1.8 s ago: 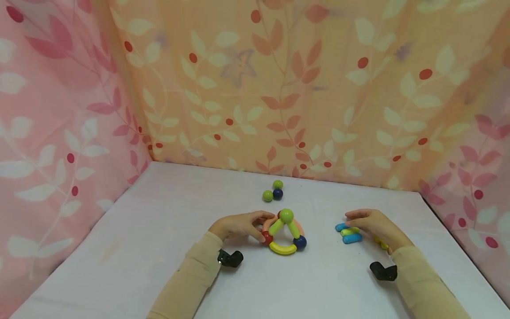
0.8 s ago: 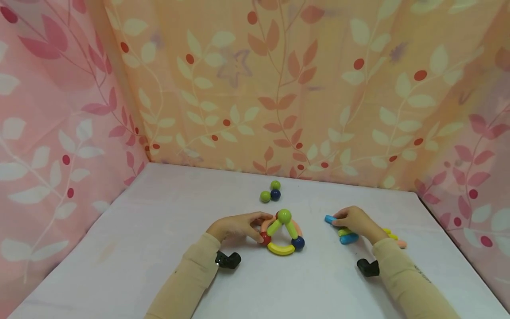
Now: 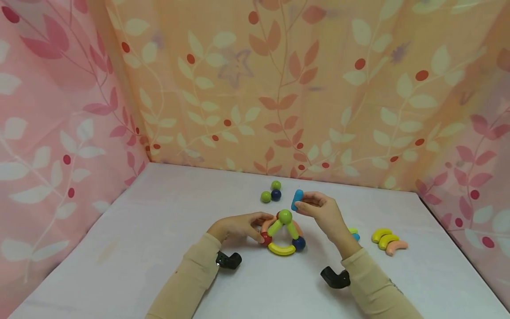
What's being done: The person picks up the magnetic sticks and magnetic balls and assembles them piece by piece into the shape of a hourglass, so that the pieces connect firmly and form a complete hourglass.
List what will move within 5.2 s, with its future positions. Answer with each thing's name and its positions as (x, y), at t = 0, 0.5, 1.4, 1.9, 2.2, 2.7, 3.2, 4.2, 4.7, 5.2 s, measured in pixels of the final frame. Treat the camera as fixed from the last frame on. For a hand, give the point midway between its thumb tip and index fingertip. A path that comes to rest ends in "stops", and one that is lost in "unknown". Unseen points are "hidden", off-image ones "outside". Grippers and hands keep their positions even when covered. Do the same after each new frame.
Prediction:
blue magnetic stick: (297, 199) (297, 201) (287, 201) (283, 200) stops
lime green magnetic stick: (353, 231) (353, 231) (353, 231) (353, 231) (353, 231) (353, 231) (346, 231) (312, 207) (298, 204) (292, 205)
right hand: (297, 201) (296, 202) (288, 201) (281, 201) (289, 204) (341, 219) (348, 229) (311, 208) (298, 204) (295, 214)

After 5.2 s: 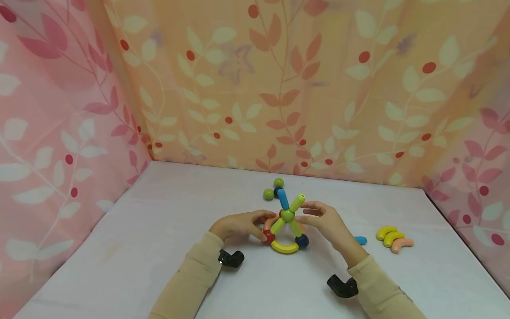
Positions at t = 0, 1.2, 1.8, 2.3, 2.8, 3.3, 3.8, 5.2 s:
dark blue magnetic ball: (277, 192) (277, 192) (277, 197) (288, 199) (310, 194) (309, 189) (303, 188) (303, 191)
right hand: (297, 212) (282, 193) (276, 197) (290, 196) (309, 190) (310, 184) (303, 185) (282, 189)

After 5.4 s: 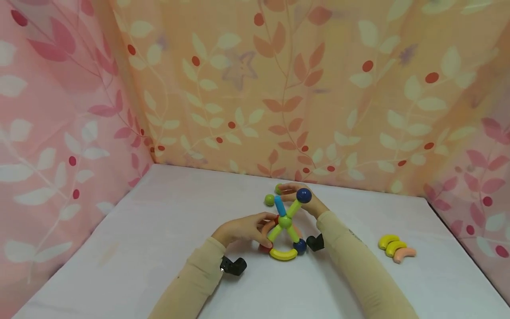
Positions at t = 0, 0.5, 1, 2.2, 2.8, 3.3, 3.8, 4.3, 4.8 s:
green magnetic ball: (269, 200) (269, 200) (272, 205) (295, 184) (282, 182) (276, 189) stops
left hand: (275, 234) (274, 235) (273, 234) (273, 233) (274, 233) (273, 233) (274, 231) (280, 211) (282, 213)
right hand: (279, 194) (271, 198) (272, 204) (296, 184) (281, 180) (273, 186) (276, 187) (310, 186) (344, 229)

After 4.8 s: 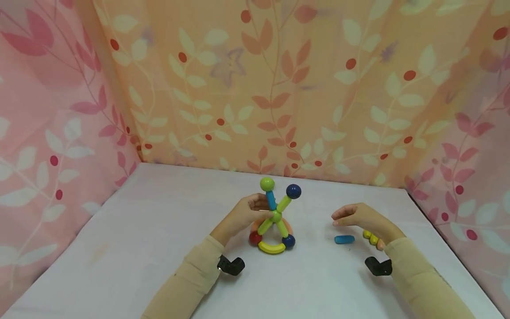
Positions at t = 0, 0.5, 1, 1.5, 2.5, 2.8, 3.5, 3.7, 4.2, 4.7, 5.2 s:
dark blue magnetic ball: (293, 191) (293, 192) (295, 189) (291, 184) (292, 182) (291, 190) (289, 209) (289, 209) (289, 209) (291, 186) (291, 182)
blue magnetic stick: (344, 239) (342, 240) (327, 233) (303, 215) (285, 205) stops
right hand: (331, 221) (340, 239) (324, 236) (301, 214) (286, 206) (285, 207) (291, 206) (297, 207) (288, 203) (293, 185) (292, 187)

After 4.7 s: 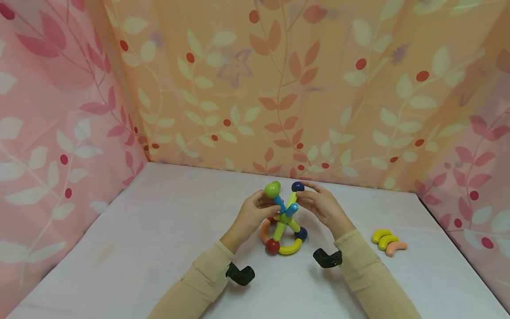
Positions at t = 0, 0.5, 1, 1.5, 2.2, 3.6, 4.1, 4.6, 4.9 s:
green magnetic ball: (277, 185) (277, 185) (277, 185) (277, 185) (277, 185) hidden (303, 194) (307, 199) (305, 201)
right hand: (300, 188) (298, 189) (299, 199) (302, 209) (298, 210) unknown

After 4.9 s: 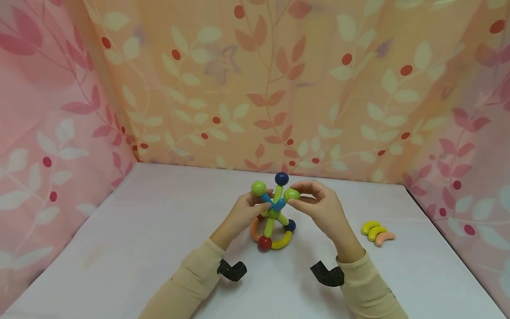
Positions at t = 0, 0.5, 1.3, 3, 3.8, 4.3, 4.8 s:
yellow curved magnetic stick: (370, 226) (370, 226) hidden hidden (316, 190) (303, 186) (301, 182)
right hand: (289, 196) (283, 196) (317, 198) unknown

